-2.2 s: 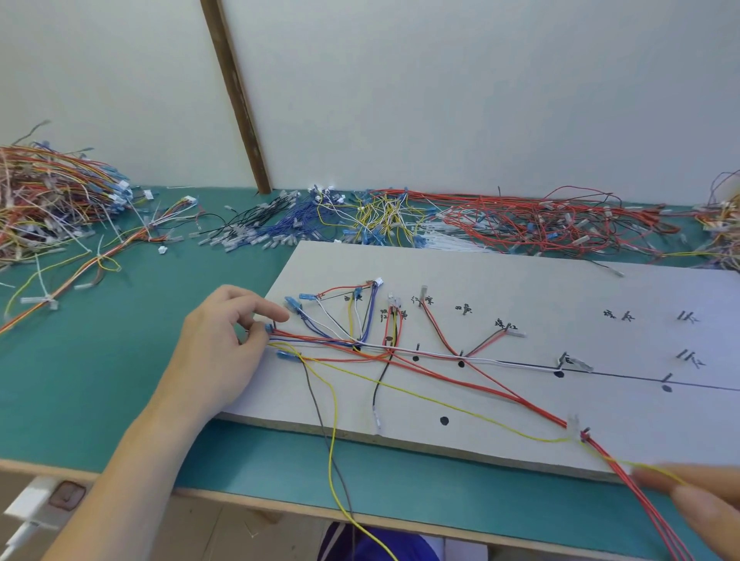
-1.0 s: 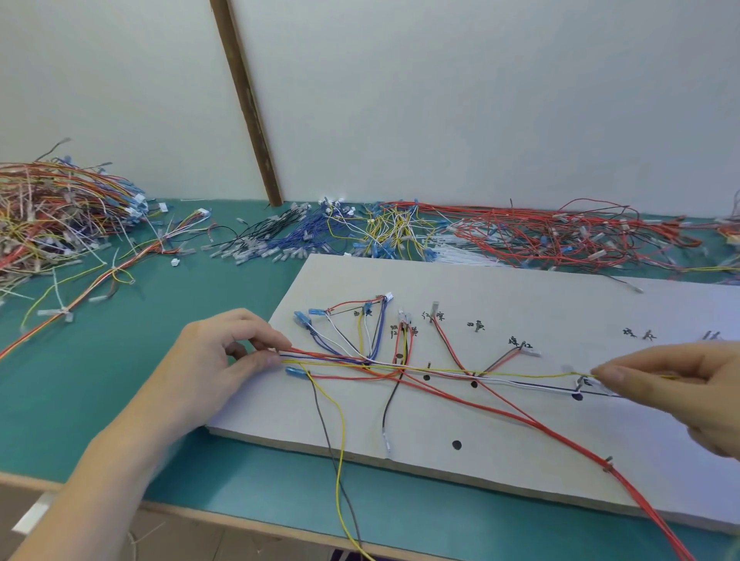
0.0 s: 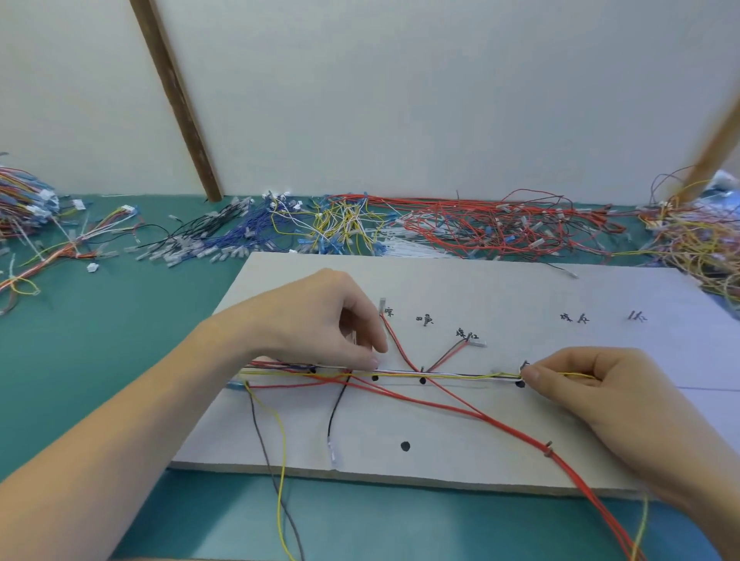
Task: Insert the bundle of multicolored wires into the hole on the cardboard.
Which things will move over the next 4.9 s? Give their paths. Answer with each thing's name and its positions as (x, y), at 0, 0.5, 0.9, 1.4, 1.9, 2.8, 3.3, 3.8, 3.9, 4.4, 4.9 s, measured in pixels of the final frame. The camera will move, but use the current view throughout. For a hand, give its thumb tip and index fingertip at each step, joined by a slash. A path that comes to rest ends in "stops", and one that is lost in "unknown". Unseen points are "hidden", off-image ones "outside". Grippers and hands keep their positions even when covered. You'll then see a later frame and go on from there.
long yellow wire: (480, 377) (478, 372) (485, 364) (448, 321) (427, 335) (426, 332) (425, 329) (432, 339) (432, 342) (428, 383) hidden
left hand: (375, 362)/(381, 354) (412, 367)/(419, 369) (423, 367)/(430, 367) (423, 368)/(438, 365) (423, 368)/(431, 367) (423, 365)/(415, 364) (429, 364)/(421, 337) (422, 362)/(431, 358) (417, 367)/(432, 361) (412, 368)/(431, 365) unknown
right hand: (524, 364)/(521, 371) (523, 358)/(520, 367) (515, 350)/(519, 362) (458, 294)/(464, 312) (426, 299)/(434, 316) (413, 328)/(422, 339) (432, 352)/(434, 372) (429, 368)/(399, 371) (433, 385)/(412, 382) (441, 456)/(402, 426) unknown

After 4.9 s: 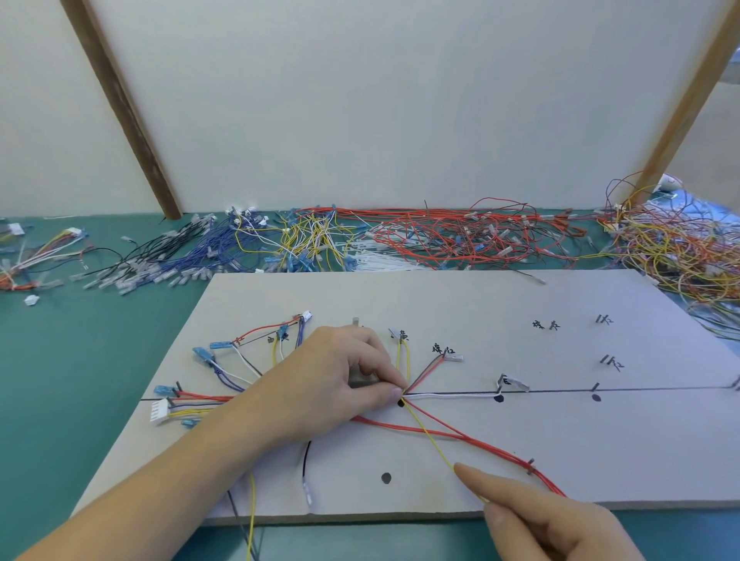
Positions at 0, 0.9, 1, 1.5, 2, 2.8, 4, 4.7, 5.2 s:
long yellow wire: hidden hidden hidden hidden hidden (457, 412) (460, 434) (462, 431) (461, 427)

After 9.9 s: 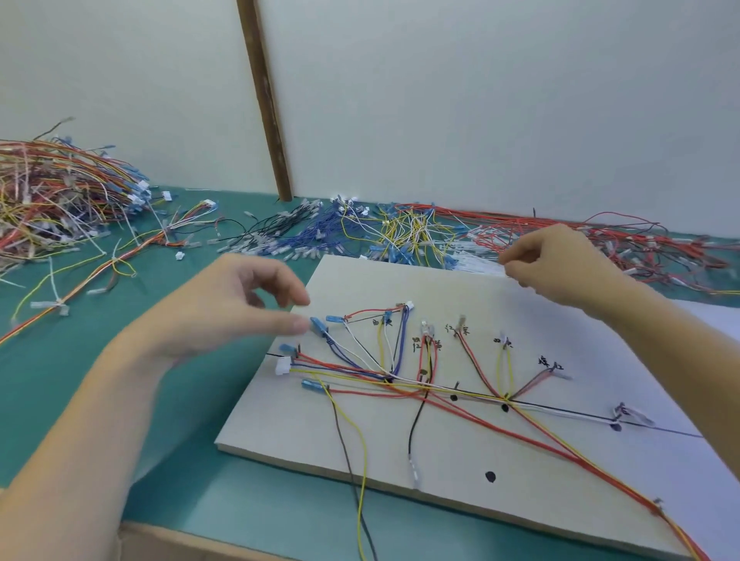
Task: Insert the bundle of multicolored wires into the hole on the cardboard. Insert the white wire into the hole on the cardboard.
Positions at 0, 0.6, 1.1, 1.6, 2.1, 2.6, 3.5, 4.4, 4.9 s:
white cable tie: hidden hidden hidden (469, 223) (405, 278) (415, 281) (424, 280) (394, 307) (389, 314)
left hand: (306, 329)/(304, 304) (358, 265)/(357, 263) (345, 317)/(346, 311) (343, 323)/(347, 318) (344, 323)/(349, 318) (400, 313)/(396, 292) (408, 308)/(398, 313) (378, 326)/(368, 332) (374, 367)/(362, 358)
right hand: (514, 267)/(499, 267) (486, 269)/(481, 272) (503, 245)/(493, 246) (479, 240)/(473, 241) (401, 297)/(398, 296) (410, 288)/(405, 295) (435, 266)/(419, 263) (406, 303)/(394, 302) (397, 311)/(387, 315)

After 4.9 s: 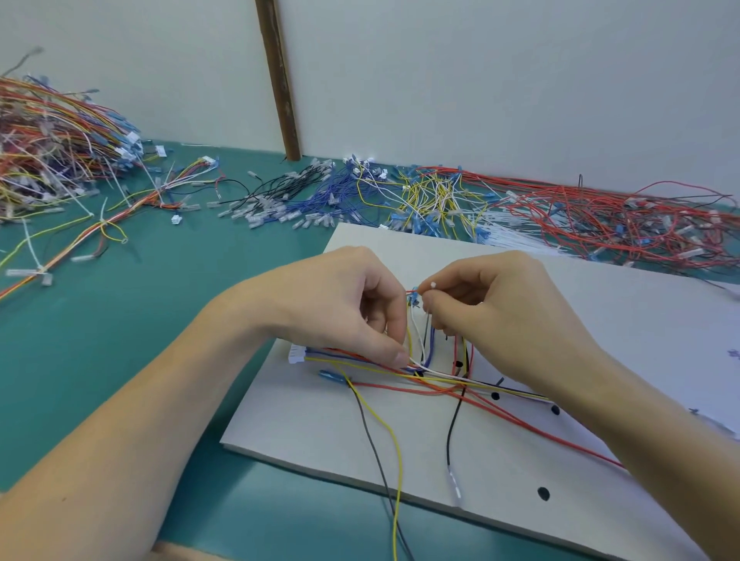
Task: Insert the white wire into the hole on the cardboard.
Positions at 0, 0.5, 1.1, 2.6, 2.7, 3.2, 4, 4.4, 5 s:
white cable tie: (423, 296) (417, 308) (416, 316) (420, 330) (422, 329) (417, 333) (423, 339) (418, 361) (413, 367)
left hand: (404, 358)/(391, 347) (393, 425)/(389, 404) (396, 383)/(390, 381) (446, 446)/(426, 406) (449, 448)/(439, 405) (442, 437)/(431, 420) (435, 362)/(417, 367) (431, 353)/(427, 344) (422, 345)/(374, 340)
right hand: (431, 292)/(420, 297) (423, 303)/(419, 314) (417, 307)/(420, 320) (421, 338)/(402, 332) (426, 340)/(405, 332) (420, 339)/(404, 329) (427, 343)/(399, 346) (431, 344)/(402, 334) (426, 346)/(416, 347)

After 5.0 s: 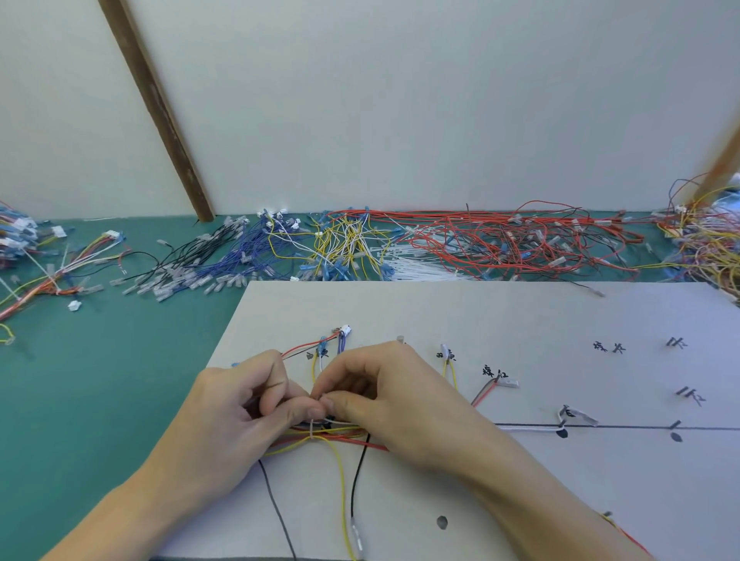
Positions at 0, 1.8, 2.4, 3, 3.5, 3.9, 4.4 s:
white cable tie: (312, 425) (320, 399) (319, 402) (322, 411) stops
left hand: (319, 401)/(263, 409) (310, 438)/(315, 418) (319, 417)/(326, 417) (314, 413)/(319, 414) (315, 429)/(317, 416) (311, 433)/(312, 414) (317, 425)/(313, 422)

